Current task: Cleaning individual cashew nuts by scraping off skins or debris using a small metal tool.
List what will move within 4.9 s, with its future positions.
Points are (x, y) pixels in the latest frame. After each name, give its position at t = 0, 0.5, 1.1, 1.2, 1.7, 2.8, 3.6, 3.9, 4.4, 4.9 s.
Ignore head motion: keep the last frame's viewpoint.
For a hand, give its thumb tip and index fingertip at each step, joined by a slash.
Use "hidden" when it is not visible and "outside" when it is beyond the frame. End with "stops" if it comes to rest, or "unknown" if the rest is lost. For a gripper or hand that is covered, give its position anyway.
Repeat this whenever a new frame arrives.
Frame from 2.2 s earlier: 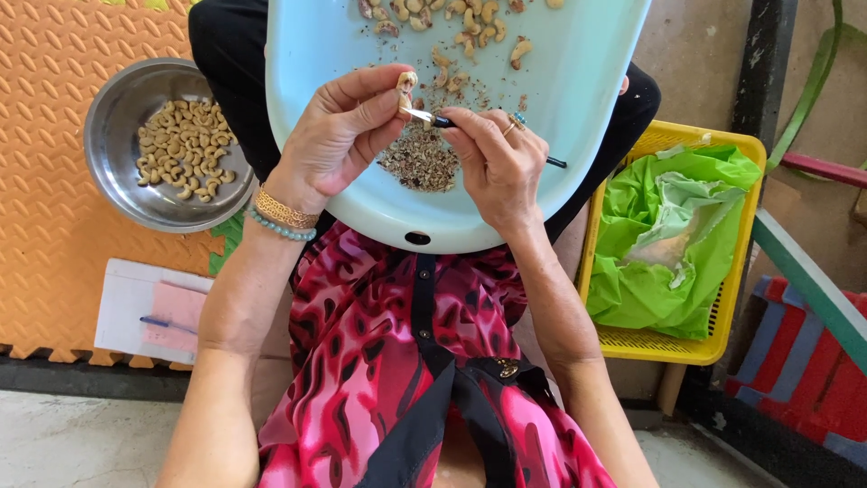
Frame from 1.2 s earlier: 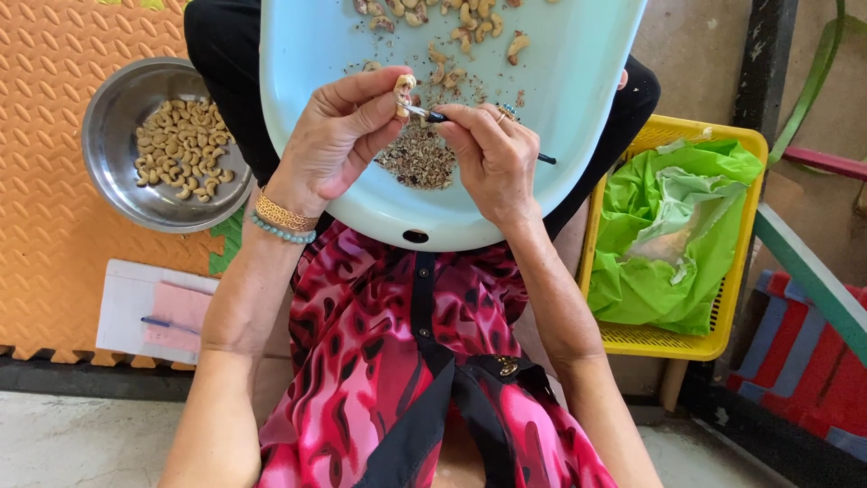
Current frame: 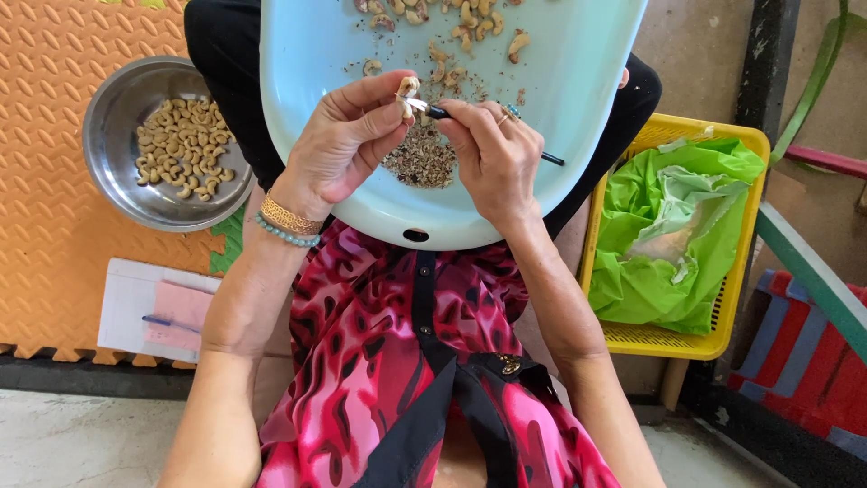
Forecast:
cashew nut: (406, 96) (422, 101) (420, 112) (415, 109) (417, 107) (397, 88) (398, 99) stops
small black-handled knife: (439, 113) (455, 121) (435, 131) (429, 133) (440, 119) (437, 122) (432, 127) (437, 124) (436, 122) (432, 128)
left hand: (399, 116)/(406, 76) (415, 122)/(418, 83) (406, 118)/(415, 93) (399, 120)/(414, 90) (403, 117)/(414, 90) (381, 99)/(391, 69) (384, 106)/(393, 79) (387, 102)/(392, 74) (392, 101)/(399, 71) (389, 106)/(398, 79)
right hand: (443, 119)/(444, 108) (428, 126)/(445, 105) (448, 118)/(432, 104) (456, 111)/(425, 101) (442, 124)/(440, 101) (440, 126)/(435, 107) (435, 132)/(431, 114) (440, 127)/(439, 107) (439, 126)/(438, 107) (434, 129)/(432, 114)

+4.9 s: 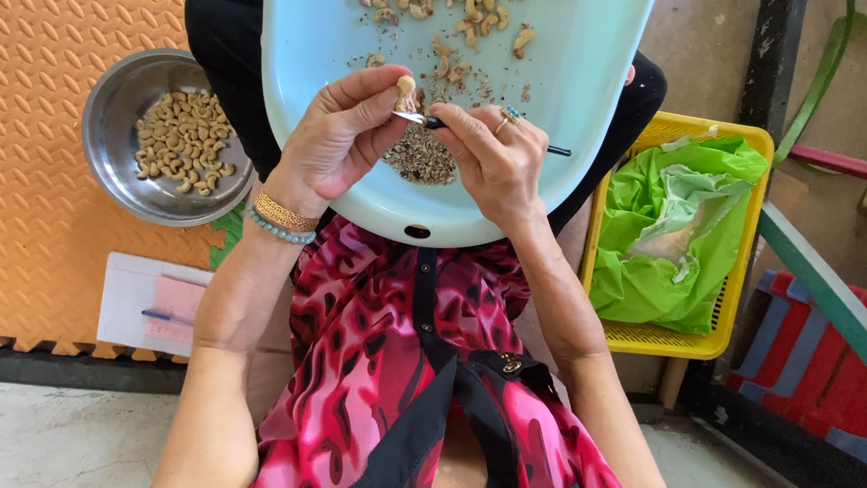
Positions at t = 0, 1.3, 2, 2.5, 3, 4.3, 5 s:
left hand: (392, 101)/(401, 73) (396, 110)/(406, 79) (400, 103)/(410, 73) (410, 121)/(406, 74) (412, 119)/(408, 79) (396, 117)/(407, 77) (398, 124)/(408, 79)

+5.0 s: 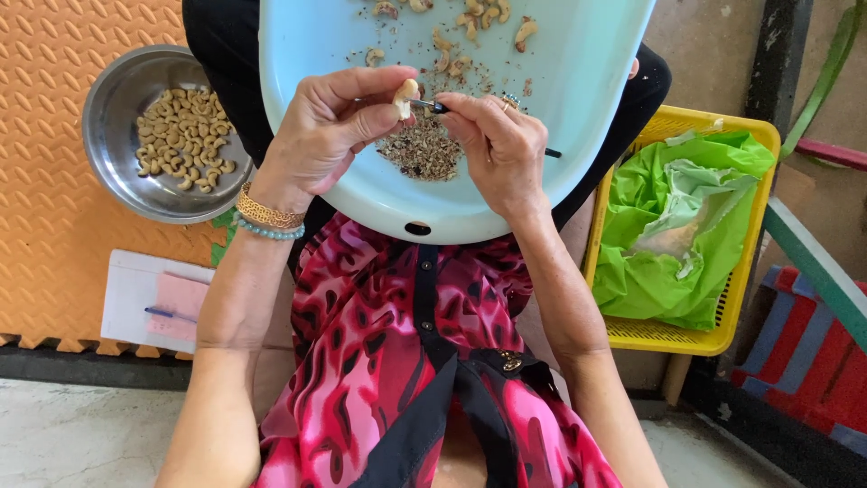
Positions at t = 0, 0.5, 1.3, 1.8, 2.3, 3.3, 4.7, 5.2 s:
left hand: (398, 119)/(408, 74) (392, 107)/(405, 66) (408, 113)/(419, 71) (399, 105)/(410, 69) (391, 77)/(403, 54) (395, 83)/(400, 59) (393, 92)/(400, 68) (387, 98)/(392, 78)

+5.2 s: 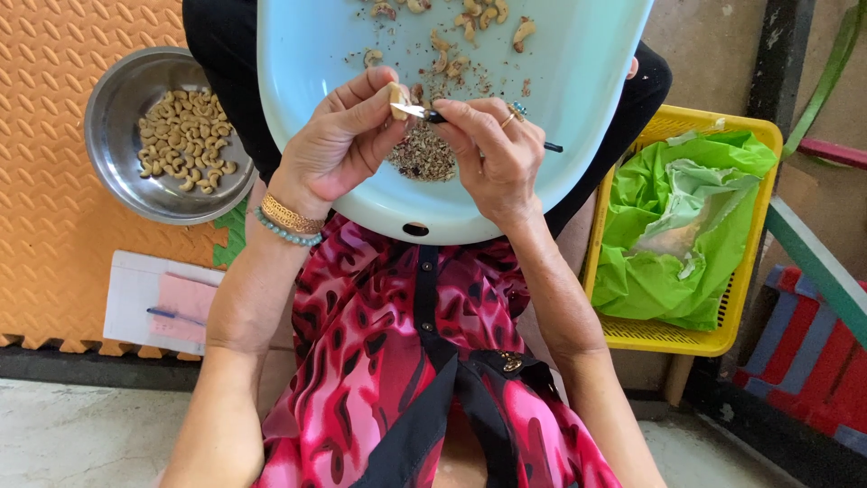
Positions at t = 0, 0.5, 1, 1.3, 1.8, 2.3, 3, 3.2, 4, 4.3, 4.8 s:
cashew nut: (398, 100) (406, 106) (403, 90) (402, 93) (424, 140) (423, 106) (413, 97) (399, 88) (403, 82) (411, 94) (407, 85)
small black-handled knife: (436, 117) (447, 97) (438, 110) (438, 112) (447, 96) (453, 116) (454, 115) (443, 114) stops
left hand: (386, 100)/(391, 79) (393, 109)/(398, 86) (396, 102)/(399, 69) (398, 107)/(401, 74) (416, 149)/(425, 116) (408, 110)/(404, 97) (413, 120)/(409, 84) (395, 99)/(389, 70) (397, 93)/(396, 69) (407, 111)/(408, 82) (401, 98)/(404, 64)
right hand: (441, 122)/(442, 106) (450, 104)/(454, 89) (443, 115)/(446, 101) (444, 116)/(445, 101) (448, 102)/(454, 87) (433, 116)/(442, 96) (439, 120)/(444, 94) (445, 120)/(440, 97) (446, 114)/(444, 95) (447, 111)/(448, 86) (447, 114)/(444, 94)

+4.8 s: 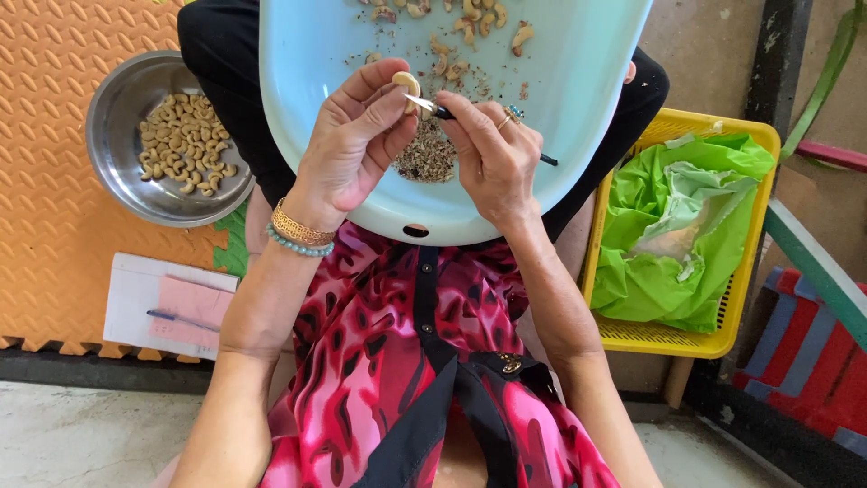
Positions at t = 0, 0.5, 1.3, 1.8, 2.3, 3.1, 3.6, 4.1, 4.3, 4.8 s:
left hand: (402, 100)/(404, 67) (403, 104)/(403, 76) (405, 107)/(408, 76) (400, 114)/(405, 84) (409, 117)/(415, 74) (420, 132)/(417, 87) (410, 116)/(406, 84) (410, 115)/(399, 83) (410, 116)/(399, 86) (414, 107)/(402, 77)

